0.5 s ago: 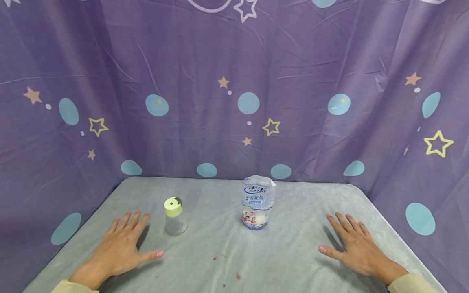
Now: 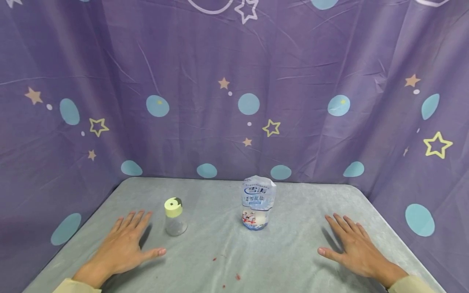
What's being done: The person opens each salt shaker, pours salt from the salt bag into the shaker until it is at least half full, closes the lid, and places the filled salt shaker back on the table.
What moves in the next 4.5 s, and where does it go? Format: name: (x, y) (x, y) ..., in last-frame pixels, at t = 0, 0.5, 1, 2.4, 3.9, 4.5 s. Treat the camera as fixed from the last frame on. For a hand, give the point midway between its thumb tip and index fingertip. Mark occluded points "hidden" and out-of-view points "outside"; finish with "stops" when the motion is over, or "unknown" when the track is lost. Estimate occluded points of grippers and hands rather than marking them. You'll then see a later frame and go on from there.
left hand: (152, 231) (155, 226) (158, 220) (169, 214) (173, 217) (175, 221)
right hand: (317, 232) (315, 234) (313, 236) (306, 242) (300, 249) (299, 251)

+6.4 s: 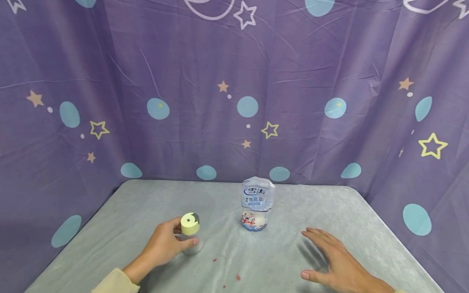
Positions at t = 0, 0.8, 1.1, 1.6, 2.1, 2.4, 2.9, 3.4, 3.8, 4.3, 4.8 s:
clear glass salt shaker jar: (191, 240) (197, 244) (200, 245) (204, 249) (208, 252) (210, 254) (215, 258) (218, 261) (221, 264) (226, 266) (230, 268)
pale yellow-green shaker lid: (190, 224) (197, 227) (200, 229) (204, 232) (209, 235) (211, 237) (216, 241) (219, 244) (223, 246) (228, 247) (232, 249)
left hand: (189, 234) (197, 237) (199, 239) (204, 241) (209, 244) (211, 247) (215, 251) (219, 254) (223, 257) (226, 259) (231, 261)
right hand: (296, 254) (296, 253) (295, 254) (295, 254) (293, 256) (291, 257) (290, 259) (287, 261) (285, 262) (283, 263) (281, 264)

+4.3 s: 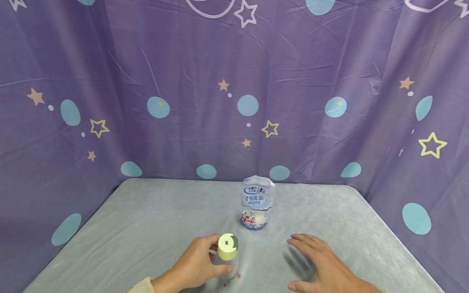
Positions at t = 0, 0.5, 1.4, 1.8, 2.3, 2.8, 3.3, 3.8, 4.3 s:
clear glass salt shaker jar: (226, 265) (230, 267) (235, 269) (237, 270) (239, 271) (240, 272) (242, 273) stops
pale yellow-green shaker lid: (228, 246) (232, 248) (238, 251) (240, 252) (242, 253) (243, 254) (244, 255) (246, 256) (249, 257)
left hand: (226, 258) (231, 259) (237, 262) (238, 263) (240, 265) (242, 265) (243, 266) (245, 268) (247, 270)
right hand: (283, 262) (281, 262) (272, 264) (270, 263) (267, 261) (263, 261) (259, 260) (255, 261) (249, 261)

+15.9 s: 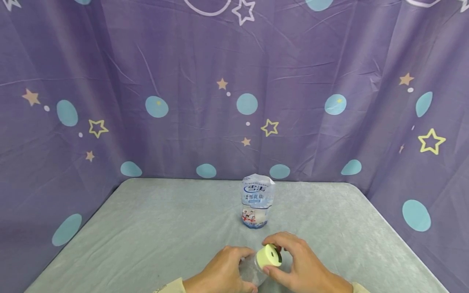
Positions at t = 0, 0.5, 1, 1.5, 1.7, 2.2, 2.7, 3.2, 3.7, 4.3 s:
pale yellow-green shaker lid: (269, 257) (269, 258) (272, 254) (275, 251) (277, 250) (280, 250) (283, 251) (286, 254) (286, 269) (288, 281)
right hand: (258, 256) (257, 257) (261, 254) (264, 251) (266, 251) (269, 250) (272, 252) (274, 256) (276, 273) (274, 287)

